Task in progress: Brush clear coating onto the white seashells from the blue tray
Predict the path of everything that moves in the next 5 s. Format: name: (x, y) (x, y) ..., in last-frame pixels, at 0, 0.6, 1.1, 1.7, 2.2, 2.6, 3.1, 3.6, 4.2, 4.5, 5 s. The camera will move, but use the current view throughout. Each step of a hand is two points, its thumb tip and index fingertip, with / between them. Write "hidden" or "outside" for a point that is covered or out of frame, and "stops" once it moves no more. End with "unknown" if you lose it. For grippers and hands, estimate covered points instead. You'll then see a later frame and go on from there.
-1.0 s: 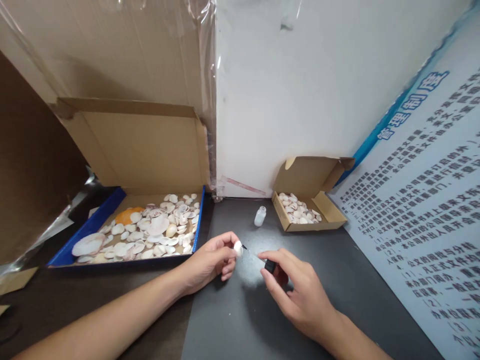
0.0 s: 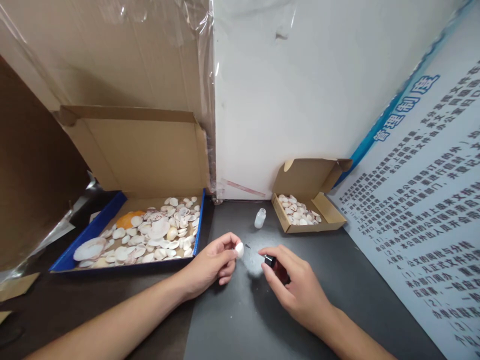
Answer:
black-capped coating brush: (269, 261) (265, 264) (271, 259) (273, 262) (269, 266) (270, 261) (272, 261) (269, 266) (272, 265) (276, 266) (263, 279)
right hand: (266, 268)/(258, 259) (262, 271)/(254, 259) (267, 267)/(259, 258) (267, 269)/(259, 259) (265, 271)/(259, 263) (266, 269)/(259, 262) (267, 269)/(261, 261) (265, 272)/(259, 265) (267, 271)/(261, 267) (268, 271)/(263, 272) (263, 283)/(255, 277)

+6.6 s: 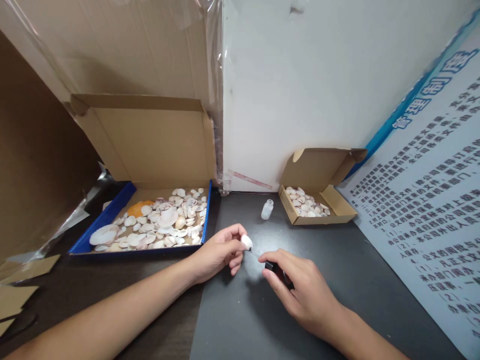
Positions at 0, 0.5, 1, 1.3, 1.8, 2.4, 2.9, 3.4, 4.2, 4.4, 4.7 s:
left hand: (250, 247)/(244, 241) (250, 247)/(244, 241) (249, 249)/(244, 243) (249, 250)/(244, 243) (248, 246)/(243, 242) (249, 244)/(245, 241) (249, 244)/(244, 242) (248, 244)/(244, 241) (249, 242)/(244, 241) (247, 240)/(243, 239) (247, 237)/(243, 238)
right hand: (267, 273)/(259, 265) (269, 271)/(264, 266) (268, 274)/(264, 272) (269, 274)/(265, 276) (270, 273)/(266, 275) (271, 277)/(266, 277) (270, 276)/(265, 277) (269, 282)/(264, 282) (268, 277)/(261, 277) (268, 275)/(261, 274) (270, 273)/(264, 273)

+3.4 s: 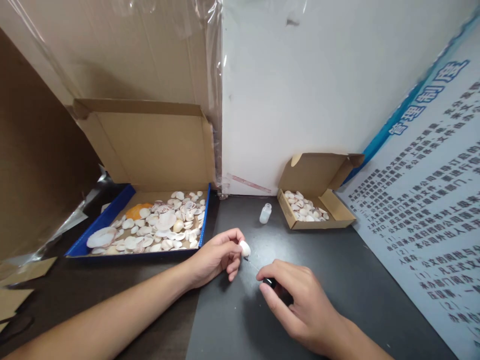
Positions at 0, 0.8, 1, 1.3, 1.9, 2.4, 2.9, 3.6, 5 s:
black-capped coating brush: (266, 281) (264, 276) (264, 276) (266, 275) (266, 276) (263, 267) (263, 265) (269, 266) (270, 264)
small white seashell: (245, 248) (244, 245) (244, 244) (245, 244) (245, 245) (246, 244) (245, 243) (185, 218) hidden
left hand: (245, 249)/(241, 246) (246, 247)/(241, 245) (245, 245)/(240, 243) (245, 242)/(240, 243) (247, 243)/(240, 243) (247, 243)/(240, 243) (245, 242)/(239, 242) (184, 223)/(183, 225) (183, 244)/(195, 248)
right hand: (266, 288)/(261, 288) (265, 283)/(258, 282) (265, 281)/(258, 280) (267, 279)/(260, 279) (269, 283)/(261, 280) (271, 274)/(263, 275) (268, 272)/(261, 274) stops

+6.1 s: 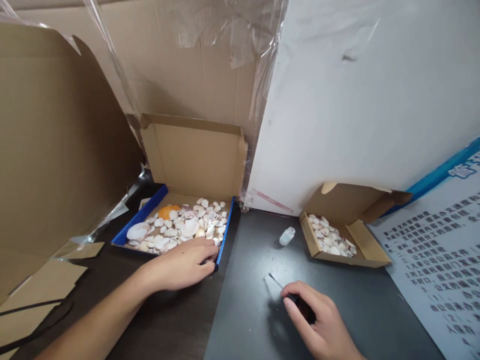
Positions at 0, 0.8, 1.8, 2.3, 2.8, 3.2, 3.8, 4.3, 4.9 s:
black-capped coating brush: (289, 295) (290, 296) (289, 298) (292, 298) (292, 298) (295, 299) (290, 297) (286, 271) (286, 272)
small white seashell: hidden hidden hidden (210, 232) (228, 256) (247, 283) (260, 283) (262, 262) (266, 265)
left hand: (209, 261)/(209, 269) (197, 257)/(199, 261) (213, 241)/(219, 244) (212, 234)/(214, 238) outside (247, 297)/(255, 289) (269, 288)/(261, 279) (270, 270)/(269, 258) (274, 271)/(267, 260)
right hand: (287, 301)/(283, 304) (287, 301)/(283, 306) (285, 302)/(282, 307) (286, 303)/(282, 307) (286, 302)/(282, 305) (291, 303)/(284, 303) (292, 299)/(281, 302) (296, 270)/(286, 279) (295, 271)/(288, 283)

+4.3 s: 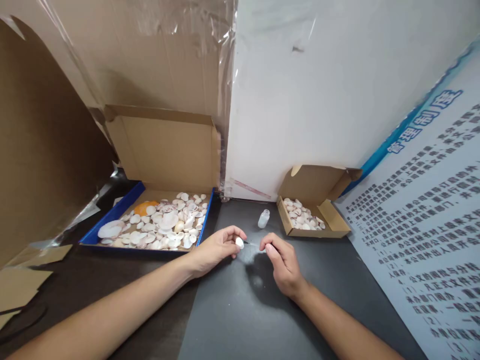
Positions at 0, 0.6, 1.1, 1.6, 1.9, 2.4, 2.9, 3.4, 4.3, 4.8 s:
right hand: (268, 244)/(261, 254) (267, 246)/(262, 258) (264, 249)/(259, 251) (263, 247)/(257, 247) (264, 248)/(258, 247) (262, 249)/(256, 249) (263, 246)/(259, 253) (260, 251)/(258, 251) (258, 245)/(253, 242) (256, 246)/(255, 249)

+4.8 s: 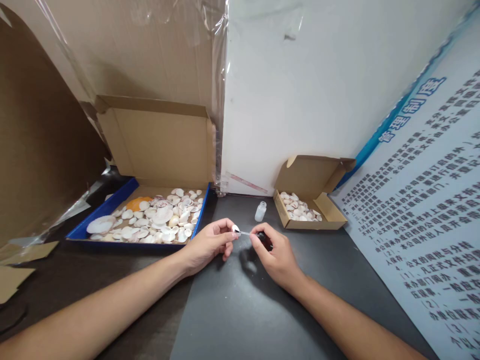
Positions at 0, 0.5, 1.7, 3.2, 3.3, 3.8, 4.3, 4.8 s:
black-capped coating brush: (258, 236) (255, 241) (256, 248) (261, 243) (263, 240) (260, 247) (262, 239) (261, 247)
right hand: (252, 237)/(251, 241) (250, 241)/(252, 246) (248, 244)/(254, 256) (250, 238)/(260, 253) stops

